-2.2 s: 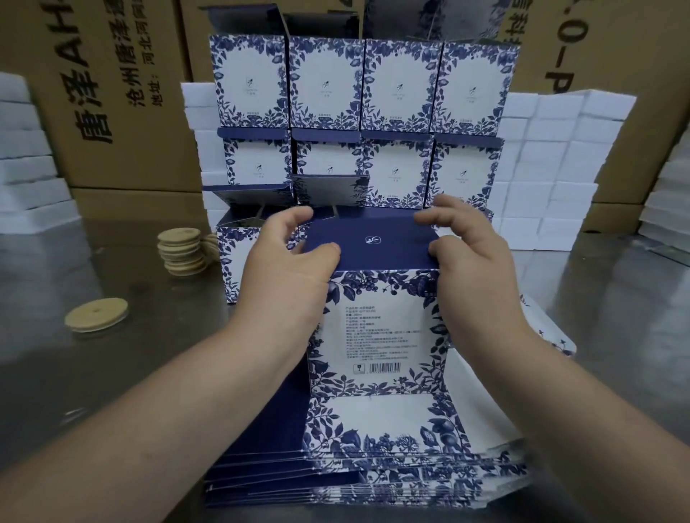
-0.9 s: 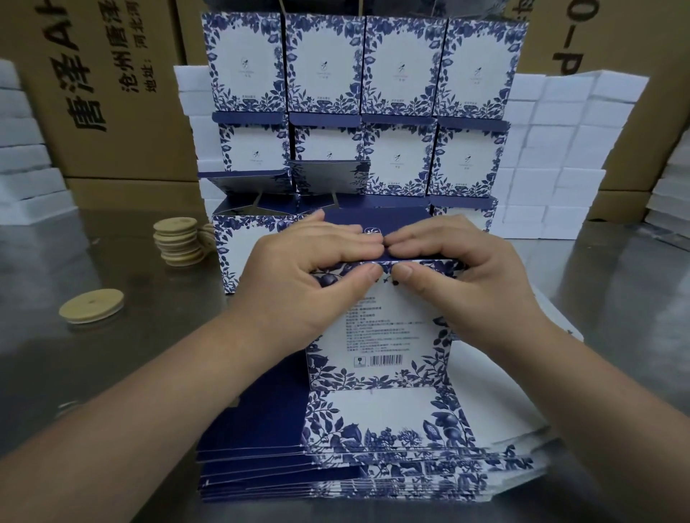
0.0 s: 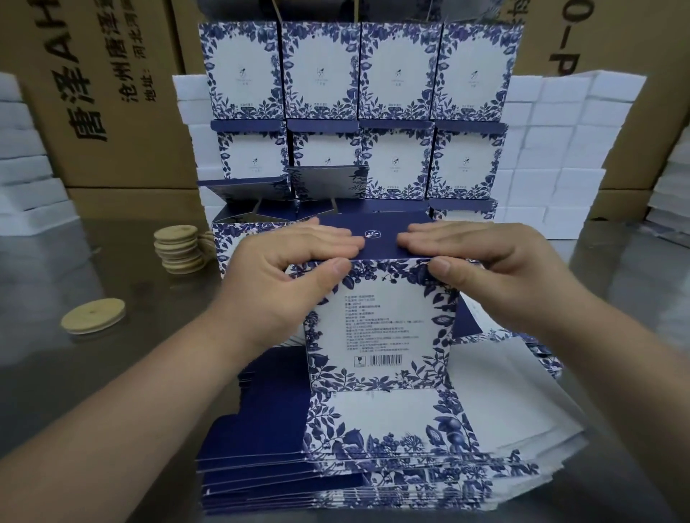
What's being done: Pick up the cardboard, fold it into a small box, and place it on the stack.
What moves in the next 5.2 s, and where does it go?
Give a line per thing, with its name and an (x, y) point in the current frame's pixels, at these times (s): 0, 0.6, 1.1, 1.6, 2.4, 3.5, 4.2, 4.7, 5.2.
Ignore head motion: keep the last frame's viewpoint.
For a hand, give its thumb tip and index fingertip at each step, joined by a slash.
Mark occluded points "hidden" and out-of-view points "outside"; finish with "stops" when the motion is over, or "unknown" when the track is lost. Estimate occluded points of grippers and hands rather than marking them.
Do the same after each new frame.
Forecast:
blue and white floral cardboard box: (377, 297) (400, 290) (392, 277) (384, 276) (368, 271) (218, 63) (244, 166) (238, 169) (232, 167)
left hand: (350, 257)/(367, 233) (380, 248)/(388, 240) (330, 224)/(307, 193) (370, 258)/(317, 206) (348, 263)/(331, 206) (187, 16)/outside (222, 150)/(197, 113) (207, 150)/(193, 110) (242, 237)/(238, 234)
right hand: (420, 264)/(401, 230) (484, 205)/(467, 197) (468, 246)/(457, 251) (442, 239)/(453, 204) (402, 265)/(409, 222) (356, 342)/(352, 302) stops

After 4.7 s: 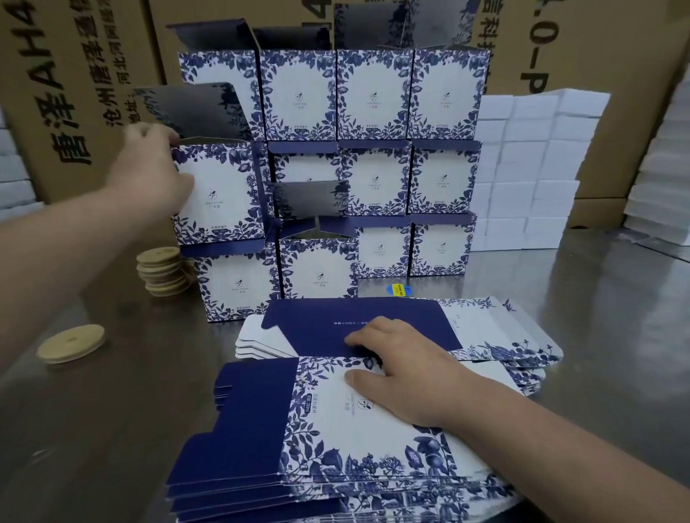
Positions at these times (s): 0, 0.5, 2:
left hand: (186, 175)/(172, 137) (223, 259)/(219, 257) (218, 238)/(141, 225)

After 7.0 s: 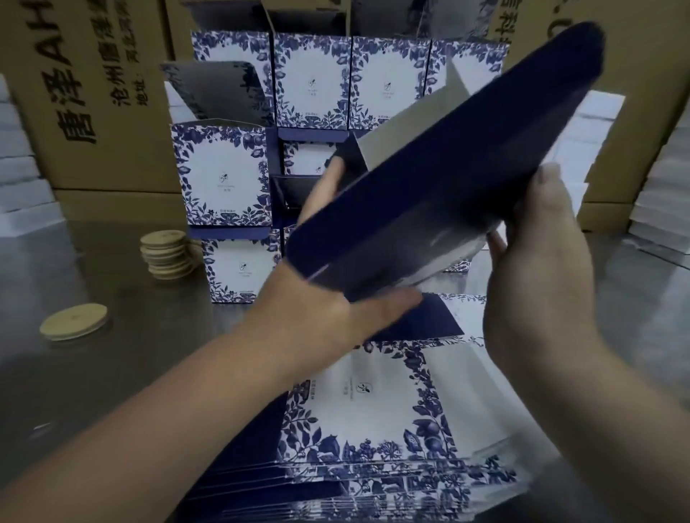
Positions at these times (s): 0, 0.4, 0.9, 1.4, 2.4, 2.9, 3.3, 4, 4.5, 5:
blue and white floral cardboard box: (431, 183) (348, 199) (359, 217) (380, 221) (433, 254) (387, 279) (383, 227) (369, 207) (377, 204) (379, 207)
left hand: (432, 288)/(401, 229) (222, 148)/(241, 155) (202, 166)/(228, 149) (272, 182)/(284, 189) (456, 299)/(442, 198) (365, 260)/(351, 173) (310, 210)/(318, 187) (301, 195)/(281, 188) (295, 195)/(295, 170) (342, 237)/(260, 130)
right hand: (502, 191)/(521, 179) (532, 190)/(531, 175) (435, 238)/(437, 234) (480, 205)/(489, 194) (459, 223)/(414, 190) (379, 234)/(388, 268) (482, 223)/(449, 219) (399, 273)/(384, 252) (424, 235)/(393, 221) (436, 226)/(413, 224)

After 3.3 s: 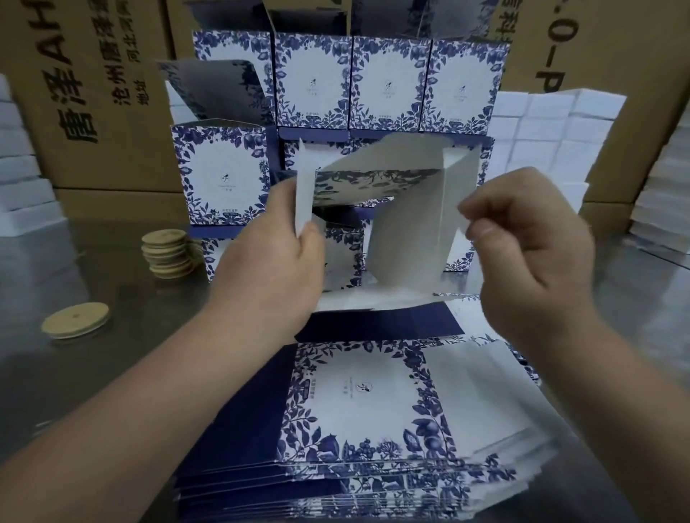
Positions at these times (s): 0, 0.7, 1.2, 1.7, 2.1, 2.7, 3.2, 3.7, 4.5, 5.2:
blue and white floral cardboard box: (383, 226) (369, 206) (377, 203) (379, 207) (374, 212) (370, 214) (364, 214) (380, 229) (403, 245) (401, 248)
left hand: (310, 209)/(318, 186) (301, 194)/(281, 187) (295, 194)/(296, 169) (343, 236)/(261, 129) (326, 248)/(306, 180) (316, 247)/(294, 131) (300, 230)/(307, 137) (304, 229)/(324, 151) (359, 242)/(380, 189) (380, 275)/(404, 224)
right hand: (481, 222)/(448, 218) (399, 272)/(384, 252) (424, 234)/(393, 221) (436, 225)/(412, 223) (420, 234)/(407, 255) (422, 238)/(421, 192) (416, 248)/(424, 196) (481, 200)/(453, 190) (466, 216)/(451, 161) (469, 218)/(447, 158)

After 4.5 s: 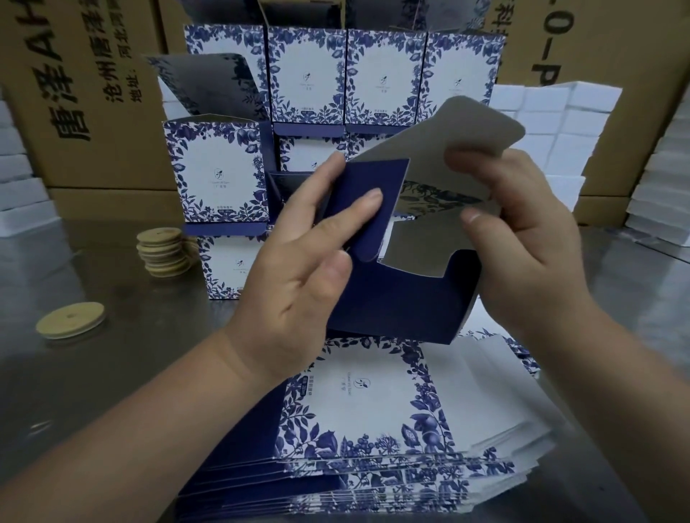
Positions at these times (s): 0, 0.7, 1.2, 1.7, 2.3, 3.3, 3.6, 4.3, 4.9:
blue and white floral cardboard box: (399, 239) (397, 242) (389, 245) (381, 251) (370, 262) (376, 255) (374, 260) stops
left hand: (355, 236)/(375, 183) (376, 271)/(400, 218) (387, 275)/(380, 209) (357, 232)/(379, 213) (343, 231)/(371, 187) (339, 220)/(304, 140) (332, 227)/(314, 163) (322, 238)/(356, 210) (356, 253)/(363, 215)
right hand: (462, 210)/(446, 154) (465, 211)/(443, 150) (460, 210)/(433, 150) (454, 211)/(411, 162) (432, 237)/(413, 154) (414, 233)/(434, 141) (410, 232)/(435, 144) (415, 234)/(428, 148) (411, 253)/(429, 153)

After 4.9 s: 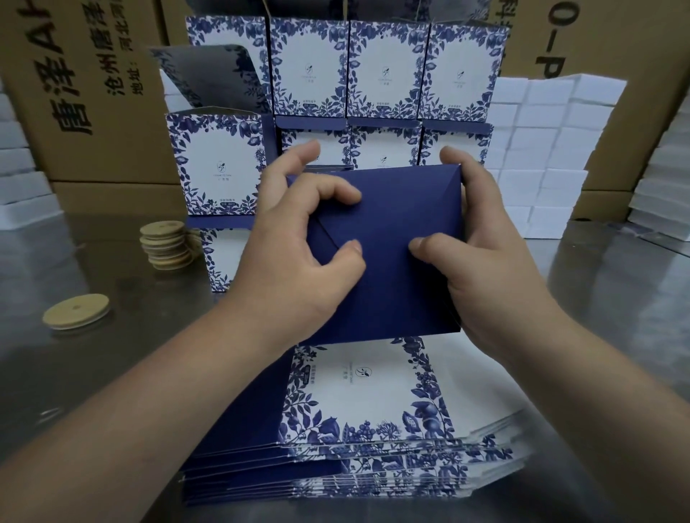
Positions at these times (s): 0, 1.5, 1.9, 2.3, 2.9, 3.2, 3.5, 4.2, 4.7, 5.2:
blue and white floral cardboard box: (379, 252) (386, 256) (386, 257) (385, 259) (386, 260) stops
left hand: (359, 244)/(365, 206) (357, 239)/(355, 162) (349, 233)/(353, 165) (341, 232)/(353, 164) (339, 238)/(352, 165) stops
right hand: (413, 243)/(432, 144) (408, 238)/(436, 158) (410, 237)/(436, 171) (410, 237)/(437, 174) (405, 236)/(436, 183) (406, 236)/(439, 183) (406, 235)/(436, 183) (410, 235)/(433, 186) stops

